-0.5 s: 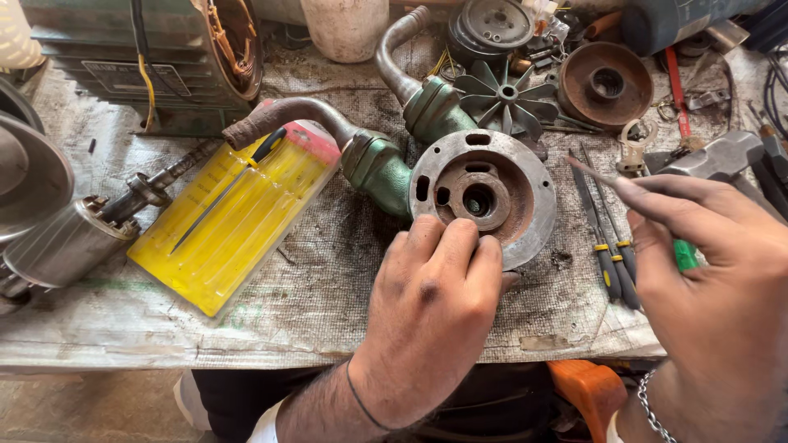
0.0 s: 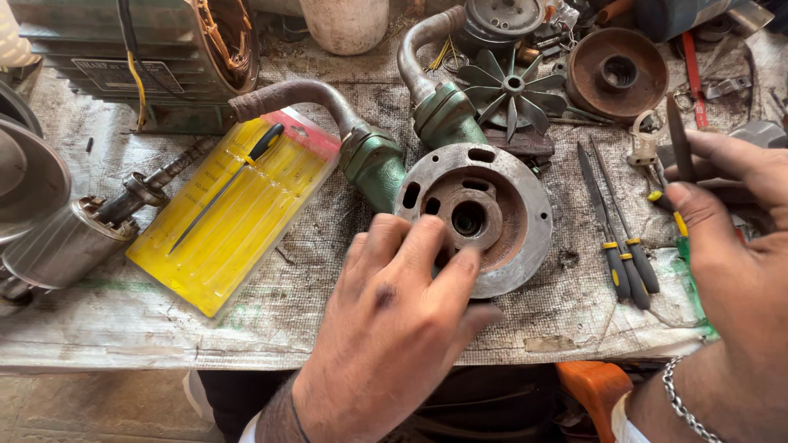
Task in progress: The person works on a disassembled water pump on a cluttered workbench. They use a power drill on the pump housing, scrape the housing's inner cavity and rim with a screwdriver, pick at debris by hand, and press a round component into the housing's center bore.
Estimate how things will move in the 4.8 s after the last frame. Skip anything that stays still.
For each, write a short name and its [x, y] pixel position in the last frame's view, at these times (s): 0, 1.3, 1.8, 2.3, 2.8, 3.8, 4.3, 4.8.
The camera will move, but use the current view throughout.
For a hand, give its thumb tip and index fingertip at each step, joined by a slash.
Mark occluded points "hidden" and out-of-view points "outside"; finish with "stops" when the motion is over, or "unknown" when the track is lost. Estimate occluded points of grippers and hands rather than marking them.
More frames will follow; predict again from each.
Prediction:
needle file with black and yellow handle: [683, 166] [643, 220] [654, 217] [656, 194] [691, 226] [691, 226] [691, 226] hidden
folded piece of reddish sandpaper: [523, 144] [523, 144] [523, 144] [523, 144] [523, 144] [523, 144] [523, 144] [505, 162]
left hand: [484, 325]/[471, 263] [511, 308]/[440, 161] [494, 313]/[446, 159] [461, 306]/[438, 159] [372, 245]/[355, 182] [441, 295]/[402, 198] [442, 294]/[405, 197] [435, 300]/[399, 201]
right hand: [674, 180]/[692, 143] [637, 208]/[648, 192] [642, 212]/[642, 188] [657, 203]/[659, 174] [721, 202]/[724, 190] [677, 237]/[673, 196] [617, 223]/[615, 180] [532, 195]/[510, 147]

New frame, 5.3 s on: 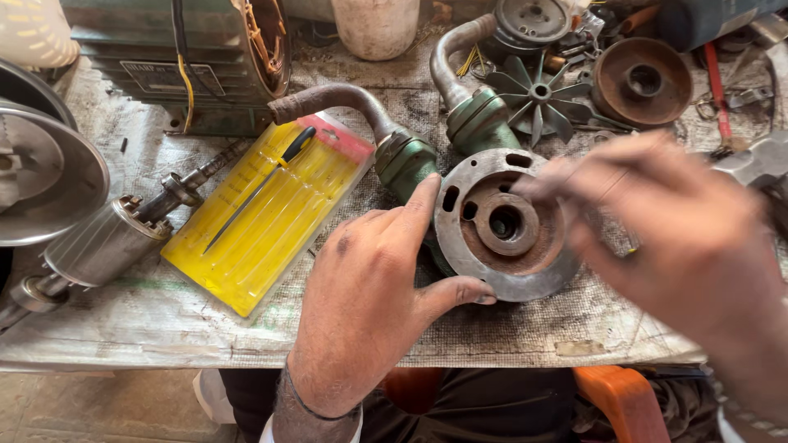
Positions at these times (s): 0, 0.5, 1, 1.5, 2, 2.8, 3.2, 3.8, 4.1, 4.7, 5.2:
folded piece of reddish sandpaper: [532, 188] [499, 184] [486, 204] [499, 234] [543, 234] [536, 265] [521, 244] [523, 227] [550, 212] [511, 255] [477, 229]
right hand: [566, 202]/[555, 160] [543, 223]/[515, 183] [557, 242]/[523, 215] [567, 254]/[499, 220] [621, 247]/[552, 215] [593, 270]/[535, 225] [568, 272]/[533, 242] [595, 271]/[542, 231] [611, 254]/[556, 214] [480, 242]/[468, 211] [513, 250]/[510, 237]

